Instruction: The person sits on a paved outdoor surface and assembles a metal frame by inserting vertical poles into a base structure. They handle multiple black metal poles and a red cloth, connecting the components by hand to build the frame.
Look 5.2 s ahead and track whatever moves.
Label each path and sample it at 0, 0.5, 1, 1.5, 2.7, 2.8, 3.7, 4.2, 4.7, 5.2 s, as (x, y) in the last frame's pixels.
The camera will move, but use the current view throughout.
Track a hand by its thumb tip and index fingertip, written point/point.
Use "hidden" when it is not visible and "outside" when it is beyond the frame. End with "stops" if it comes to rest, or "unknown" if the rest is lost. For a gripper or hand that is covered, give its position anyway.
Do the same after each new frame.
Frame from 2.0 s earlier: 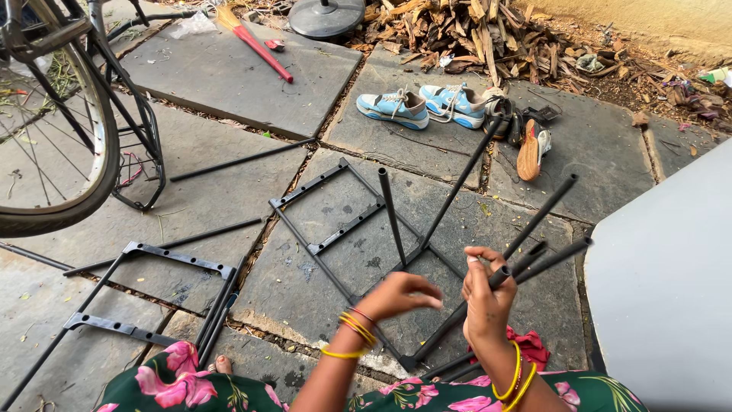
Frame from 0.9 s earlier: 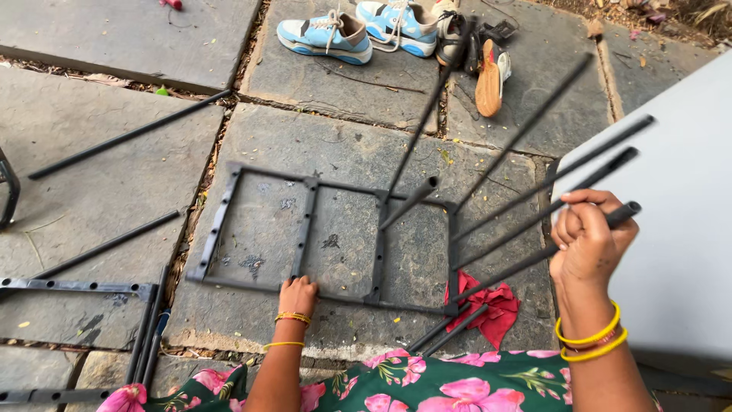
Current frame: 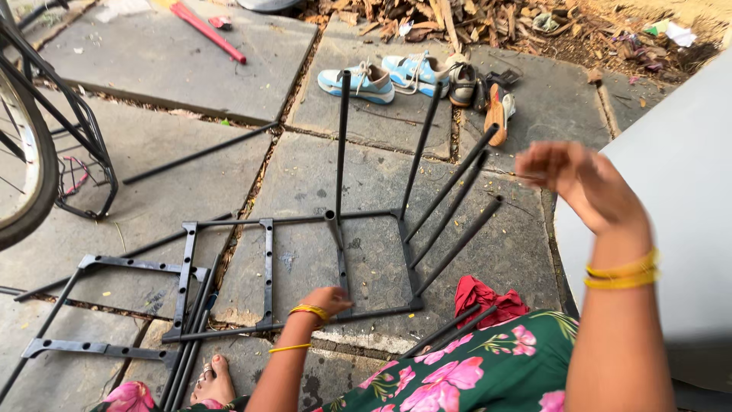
black metal pole: (335, 231) (335, 231) (335, 231) (335, 231) (335, 231) (335, 231) (352, 191) (364, 182) (374, 169) (382, 176)
black metal pole: (451, 184) (451, 184) (451, 171) (434, 172) (468, 167) stops
left hand: (349, 306)/(345, 295) (428, 190)/(428, 173) (457, 137)/(460, 132) (418, 140)/(424, 136) (484, 143)/(485, 110) (477, 145)/(478, 114) (360, 167)/(365, 167) (377, 173)/(381, 171) (390, 178)/(377, 154) (401, 180)/(395, 184)
right hand: (578, 152)/(538, 151) (481, 152)/(477, 136) (475, 192)/(463, 167) (483, 185)/(477, 182) (486, 203)/(477, 172) (486, 203)/(482, 174) (569, 204)/(559, 211) (378, 168)/(400, 130) (383, 124)/(375, 119) (378, 124)/(389, 155)

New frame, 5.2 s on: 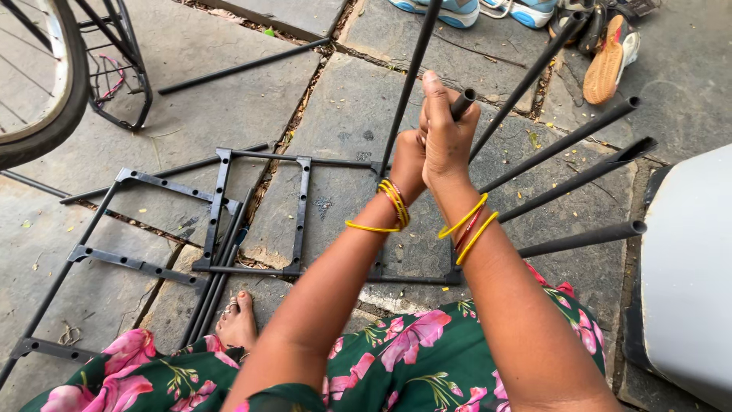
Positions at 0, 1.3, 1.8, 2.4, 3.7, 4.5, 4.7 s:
black metal pole: (428, 142) (411, 165) (418, 171) (424, 149) (404, 155) (405, 192) (405, 192)
black metal pole: (519, 332) (519, 332) (519, 332) (519, 332) (519, 332) (519, 332) (451, 334)
left hand: (452, 148)/(443, 151) (419, 155)/(421, 133) (427, 179)/(426, 159) (417, 153)/(417, 146) (406, 145)/(412, 140) (395, 260)/(398, 247) (411, 346)/(418, 339)
right hand: (432, 78)/(438, 125) (416, 131)/(417, 110) (401, 106)/(410, 152) (413, 99)/(429, 113) (397, 133)/(424, 101) outside outside

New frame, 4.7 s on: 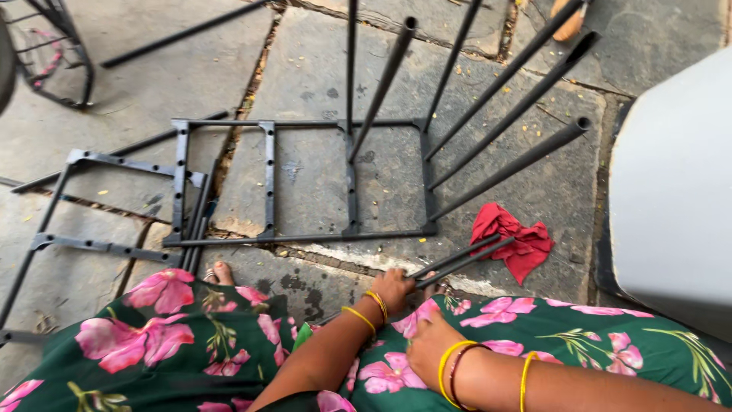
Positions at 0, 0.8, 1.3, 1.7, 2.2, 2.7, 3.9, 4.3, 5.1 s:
black metal pole: (440, 272) (499, 258) (384, 256) (413, 187) (400, 162) (384, 154) (391, 155) (387, 153) (383, 147)
left hand: (403, 292)/(409, 284) (414, 282)/(410, 272) (344, 238)/(333, 242) (374, 199)/(361, 213) (312, 235)/(304, 239) (327, 226)/(325, 231) (322, 234)/(323, 218) (328, 227)/(322, 217) (355, 123)/(356, 106)
right hand: (422, 367)/(424, 359) (409, 286)/(408, 272) (453, 265)/(446, 243) (414, 155)/(424, 197) (424, 104)/(443, 149) (400, 106)/(420, 147) (408, 105)/(428, 148) (405, 106)/(422, 149) (379, 92)/(378, 121)

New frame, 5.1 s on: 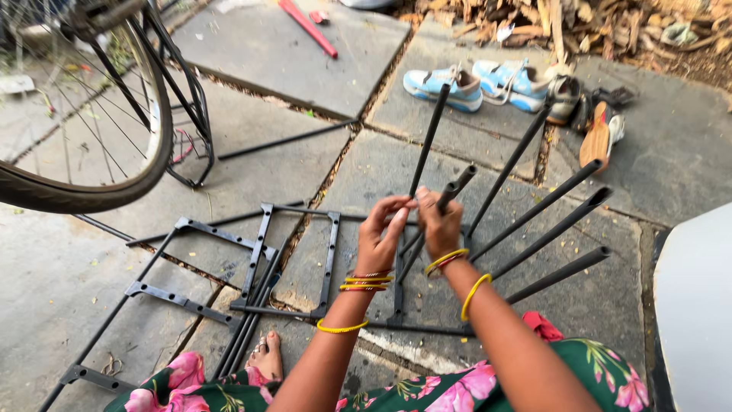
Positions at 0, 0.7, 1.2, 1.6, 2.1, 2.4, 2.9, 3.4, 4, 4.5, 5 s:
black metal pole: (438, 212) (438, 212) (424, 189) (420, 186) (419, 206) (424, 219) (415, 190) (404, 165) (422, 202) (436, 212) (441, 197)
left hand: (403, 214)/(406, 202) (436, 162)/(452, 162) (433, 185)/(446, 190) (433, 187)/(439, 200) (414, 174)/(416, 190) (422, 181)/(429, 194) (436, 192)/(430, 213) (439, 189)/(437, 207) (450, 189)/(443, 175) (436, 200)/(428, 170) (454, 158)/(476, 149)
right hand: (424, 193)/(421, 214) (443, 197)/(457, 187) (418, 175)/(418, 186) (401, 160)/(414, 182) (405, 195)/(407, 206) (405, 221)/(406, 224) (396, 210)/(404, 212) (387, 202)/(393, 195) (400, 215)/(403, 221) (410, 207)/(416, 200) (414, 192)/(417, 205)

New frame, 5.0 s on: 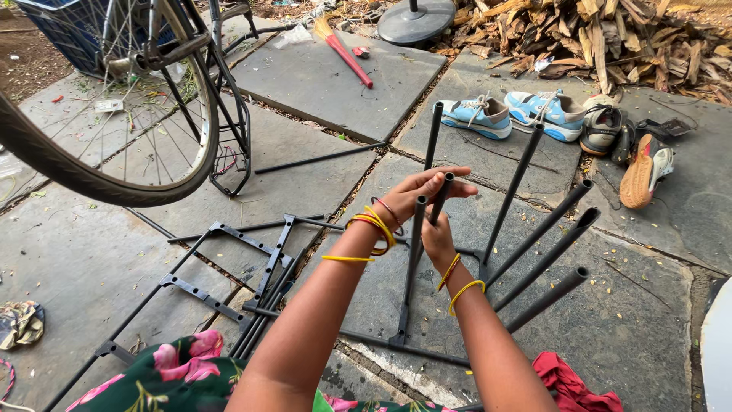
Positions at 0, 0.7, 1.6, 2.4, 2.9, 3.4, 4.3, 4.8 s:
black metal pole: (433, 217) (426, 211) (425, 211) (423, 211) (423, 204) (403, 210) (416, 204) (418, 207)
left hand: (440, 179)/(467, 172) (440, 176)/(446, 170) (440, 162)/(457, 167) (444, 161)/(440, 177) (439, 133)/(433, 172) (398, 133)/(404, 163) (429, 157)/(416, 122) (416, 166)/(424, 147)
right hand: (420, 213)/(422, 226) (408, 214)/(407, 213) (404, 230)/(408, 240) (404, 226)/(414, 242) (411, 225)/(412, 235) (408, 260)/(414, 243) (412, 239)/(422, 218) (424, 228)/(427, 205)

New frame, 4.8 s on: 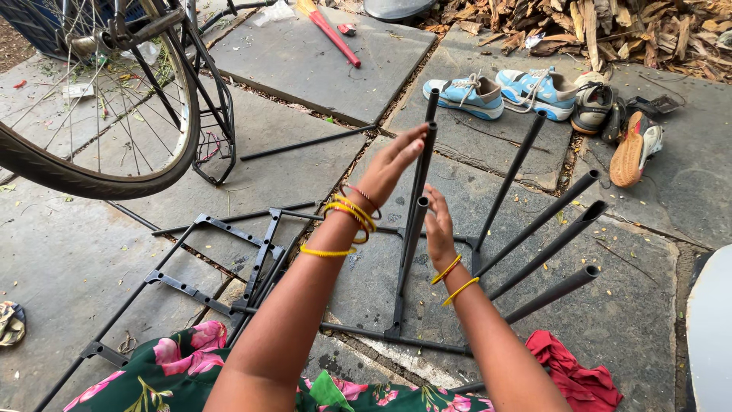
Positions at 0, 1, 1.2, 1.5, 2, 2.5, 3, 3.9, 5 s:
left hand: (416, 147)/(424, 127) (449, 122)/(432, 159) (455, 130)/(426, 157) (447, 138)/(455, 150) (434, 138)/(453, 125) (432, 143)/(448, 149) (426, 139)/(436, 142) (436, 179)/(436, 174) (454, 143)/(438, 164)
right hand: (423, 211)/(425, 187) (419, 212)/(415, 205) (417, 213)/(413, 203) (407, 216)/(413, 193) (416, 213)/(416, 194) (412, 216)/(405, 208) (410, 220)/(408, 207) (412, 218)/(412, 210) (402, 211)/(412, 224)

